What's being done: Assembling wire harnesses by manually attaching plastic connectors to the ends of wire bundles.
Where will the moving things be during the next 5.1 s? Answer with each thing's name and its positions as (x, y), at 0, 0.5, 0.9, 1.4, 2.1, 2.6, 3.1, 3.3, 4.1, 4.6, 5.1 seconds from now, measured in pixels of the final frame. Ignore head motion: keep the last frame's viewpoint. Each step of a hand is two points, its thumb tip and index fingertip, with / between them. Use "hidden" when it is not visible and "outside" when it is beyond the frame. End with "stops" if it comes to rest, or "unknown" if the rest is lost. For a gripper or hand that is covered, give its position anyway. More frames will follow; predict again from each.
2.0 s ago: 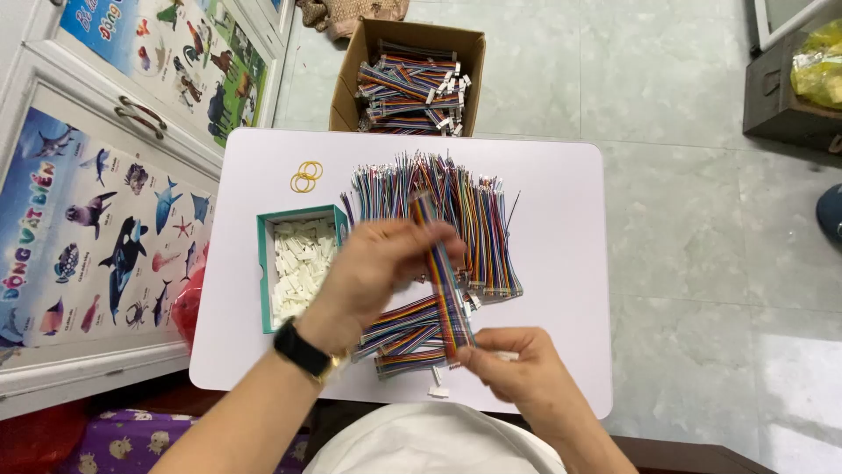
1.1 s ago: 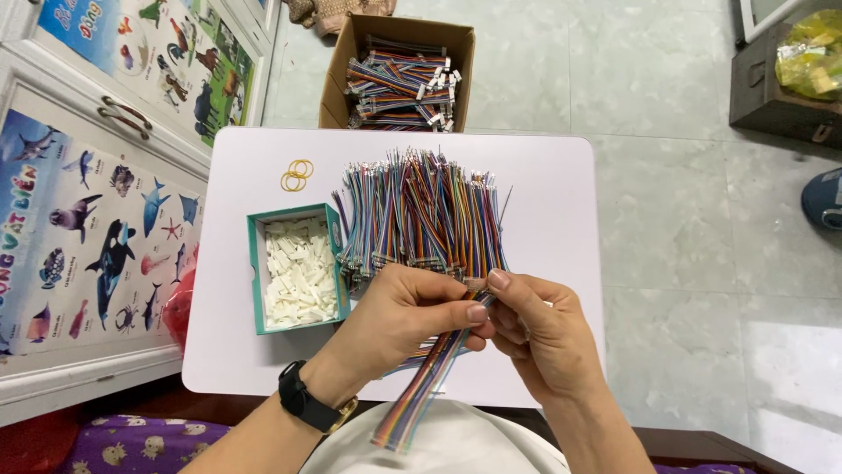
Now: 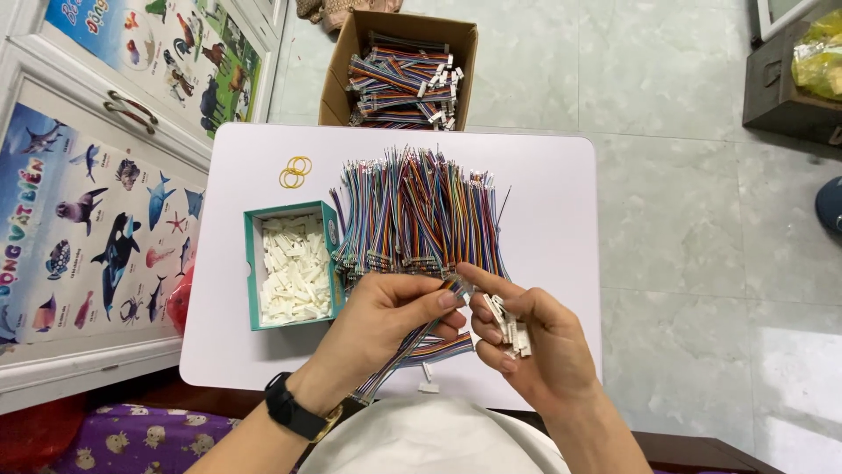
multicolored wire bundle: (405, 342) (410, 363) (396, 358) stops
handful of white plastic connectors: (510, 329) (524, 357) (533, 365) (532, 363) (520, 332) hidden hidden hidden (529, 338) stops
left hand: (449, 300)/(463, 300) (465, 351)/(470, 360) (454, 352)/(454, 364) (452, 352)/(453, 365) (449, 348)/(444, 361) (456, 348)/(454, 356) (458, 342)/(462, 349) (456, 347)/(460, 355) (459, 355)/(454, 363) (461, 351)/(451, 360) (464, 349)/(462, 363)
right hand: (510, 305)/(465, 268) (485, 324)/(465, 320) (491, 336)/(474, 330) (492, 336)/(476, 328) (480, 335)/(473, 324) (491, 328)/(477, 324) (496, 325)/(475, 319) (492, 332)/(479, 324) (488, 340)/(482, 331) stops

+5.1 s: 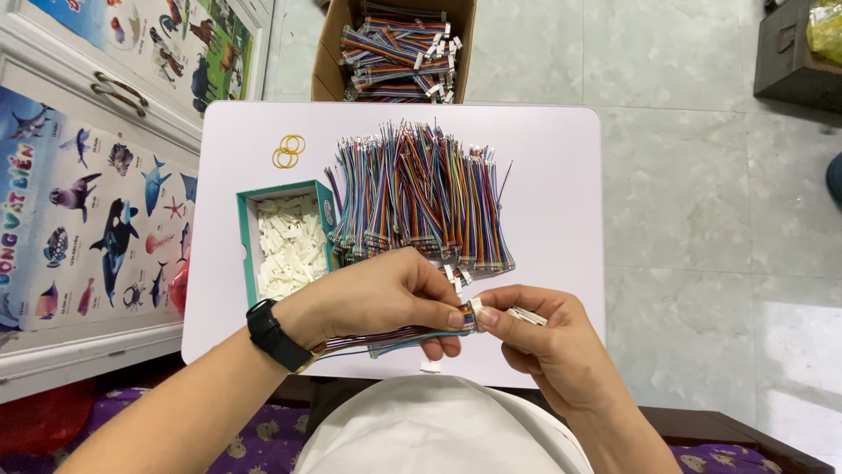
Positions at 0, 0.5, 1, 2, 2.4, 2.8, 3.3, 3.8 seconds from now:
multicolored wire bundle: (392, 334) (398, 336) (396, 338) (391, 337) (390, 343) (398, 292) (397, 287) (395, 294)
white plastic connector: (476, 312) (484, 302) (477, 295) (469, 306) (470, 302) (489, 288) (486, 286) (480, 289)
left hand: (461, 327)/(460, 341) (463, 314)/(463, 339) (462, 306)/(448, 335) (444, 336)/(436, 343) (461, 327)/(455, 332) (475, 327)/(473, 282) (456, 310)/(451, 319) (460, 309)/(451, 317)
right hand: (487, 319)/(480, 308) (493, 311)/(490, 302) (485, 303)/(479, 295) (480, 315)/(473, 305) (479, 311)/(473, 302) (498, 289)/(491, 286) (497, 289)/(486, 283) (489, 294)/(481, 286)

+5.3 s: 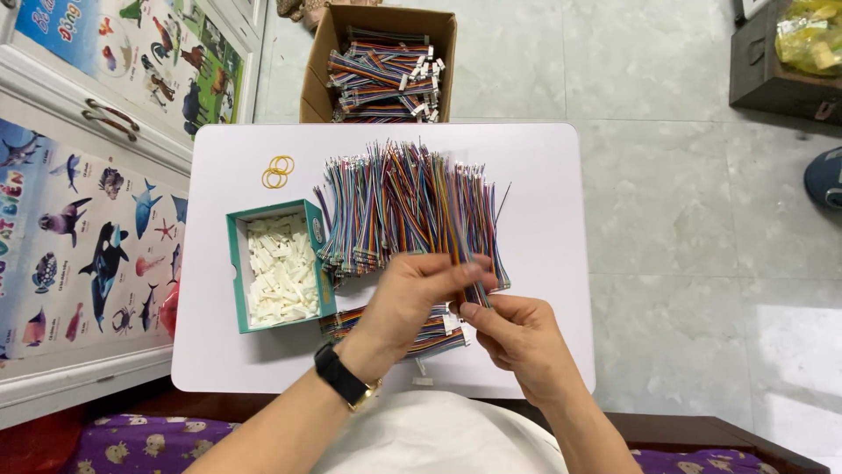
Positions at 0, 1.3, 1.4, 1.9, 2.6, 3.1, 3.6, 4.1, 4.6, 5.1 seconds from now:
multicolored wire bundle: (459, 237) (433, 339) (435, 342) (428, 341) (410, 351) (394, 358) (380, 353) (381, 350) stops
left hand: (476, 270)/(486, 275) (472, 302)/(474, 307) (471, 304)/(474, 316) (464, 300)/(477, 308) (452, 324)/(465, 326) (447, 359)/(458, 358) (439, 342)/(441, 354) stops
right hand: (472, 310)/(480, 333) (498, 263)/(475, 289) (494, 262)/(470, 285) (482, 277)/(465, 277) (478, 299)/(460, 279) (461, 338)/(458, 351) (478, 326)/(464, 321) (478, 326)/(460, 316) (476, 326)/(459, 318) (475, 332)/(466, 322)

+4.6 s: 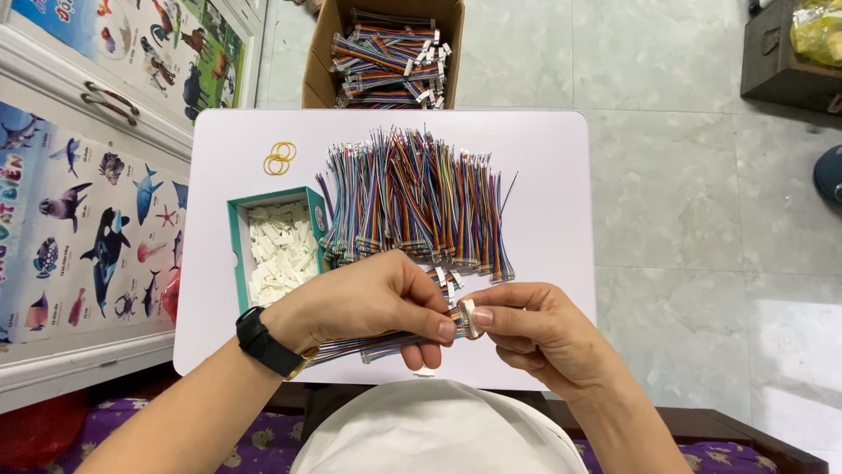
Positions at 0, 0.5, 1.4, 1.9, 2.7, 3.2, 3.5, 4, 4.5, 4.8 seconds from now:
multicolored wire bundle: hidden hidden hidden hidden hidden hidden (487, 216) (474, 216) (434, 245) (439, 314)
white plastic connector: (468, 316) (470, 318) (468, 315) (460, 322) (459, 300) hidden hidden hidden hidden hidden
handful of white plastic connectors: hidden (520, 314) (517, 315) (505, 326) (501, 309) hidden hidden hidden hidden hidden
left hand: (448, 333)/(447, 348) (447, 329)/(449, 343) (450, 328)/(451, 339) (445, 334)/(445, 356) (443, 315)/(439, 328) (460, 251)/(465, 238) (461, 250)/(474, 235) (469, 252)/(466, 241) (418, 187)/(439, 184) (474, 268)/(484, 268)
right hand: (484, 317)/(467, 309) (483, 323)/(473, 313) (477, 321)/(471, 312) (463, 332)/(460, 322) (466, 306)/(460, 297) (515, 258)/(502, 266) (498, 240)/(486, 247) (493, 250)/(487, 264) (461, 317)/(460, 328) (516, 261)/(488, 270)

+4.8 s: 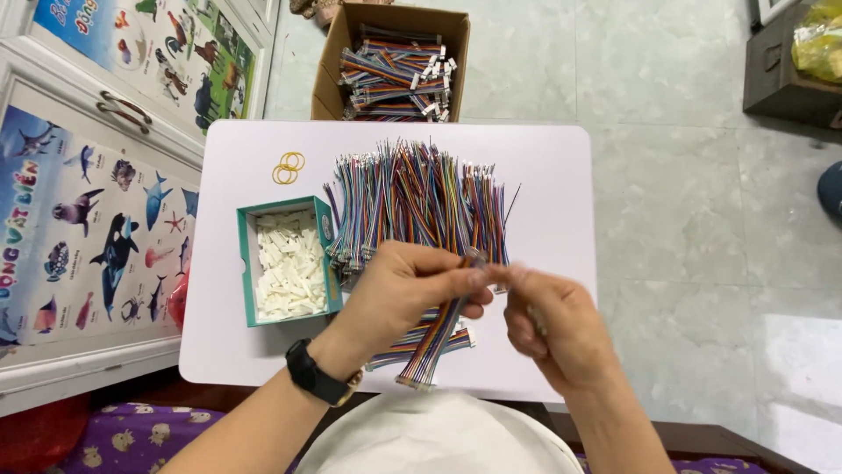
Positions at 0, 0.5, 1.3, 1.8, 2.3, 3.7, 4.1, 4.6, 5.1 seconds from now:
multicolored wire bundle: (442, 324) (442, 339) (439, 337) (412, 335) (412, 363) (386, 352) (387, 347) (386, 343) (391, 341)
left hand: (478, 280)/(487, 280) (484, 310)/(490, 312) (471, 297)/(486, 298) (450, 295)/(464, 295) (460, 335)/(474, 334) (447, 342)/(450, 353) (449, 337)/(449, 347) (458, 329)/(458, 346) (457, 328)/(450, 350)
right hand: (518, 274)/(490, 282) (501, 268)/(501, 292) (497, 266)/(475, 281) (500, 299)/(481, 281) (476, 295)/(468, 306) (486, 333)/(468, 321) (479, 333)/(475, 321) (474, 328)/(470, 318) (482, 326)/(475, 311)

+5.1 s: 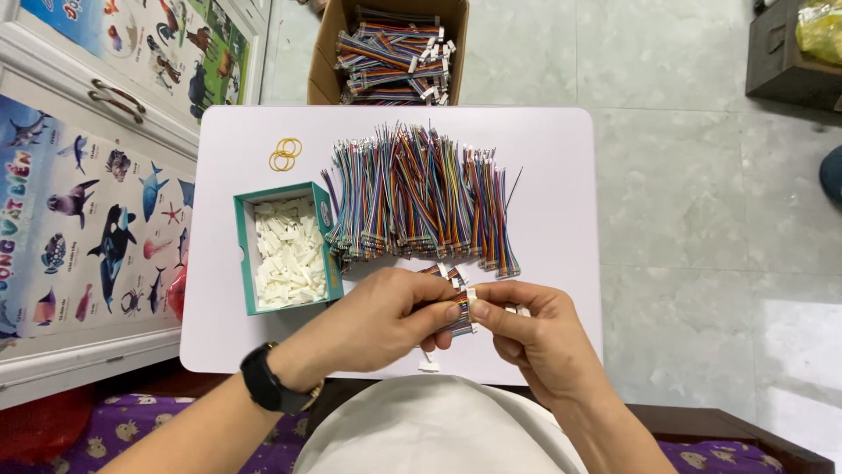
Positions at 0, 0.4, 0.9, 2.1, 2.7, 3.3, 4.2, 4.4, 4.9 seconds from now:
multicolored wire bundle: (501, 224) (501, 224) (498, 222) (486, 212) (466, 297) (463, 331) (448, 351) stops
handful of white plastic connectors: (518, 311) hidden hidden (539, 303) (547, 305) (558, 307) (540, 328) (537, 332) hidden
left hand: (456, 315)/(449, 337) (440, 309)/(436, 321) (474, 253)/(464, 236) (502, 267)/(512, 268) (491, 243)/(504, 247) (506, 290)/(510, 296) (486, 302)/(495, 308) stops
right hand: (481, 313)/(474, 298) (464, 306)/(459, 294) (512, 266)/(505, 276) (496, 293)/(495, 305) (522, 301)/(499, 296) (541, 246)/(507, 266) (520, 264)/(502, 298) (514, 261)/(475, 280) (503, 257)/(481, 274)

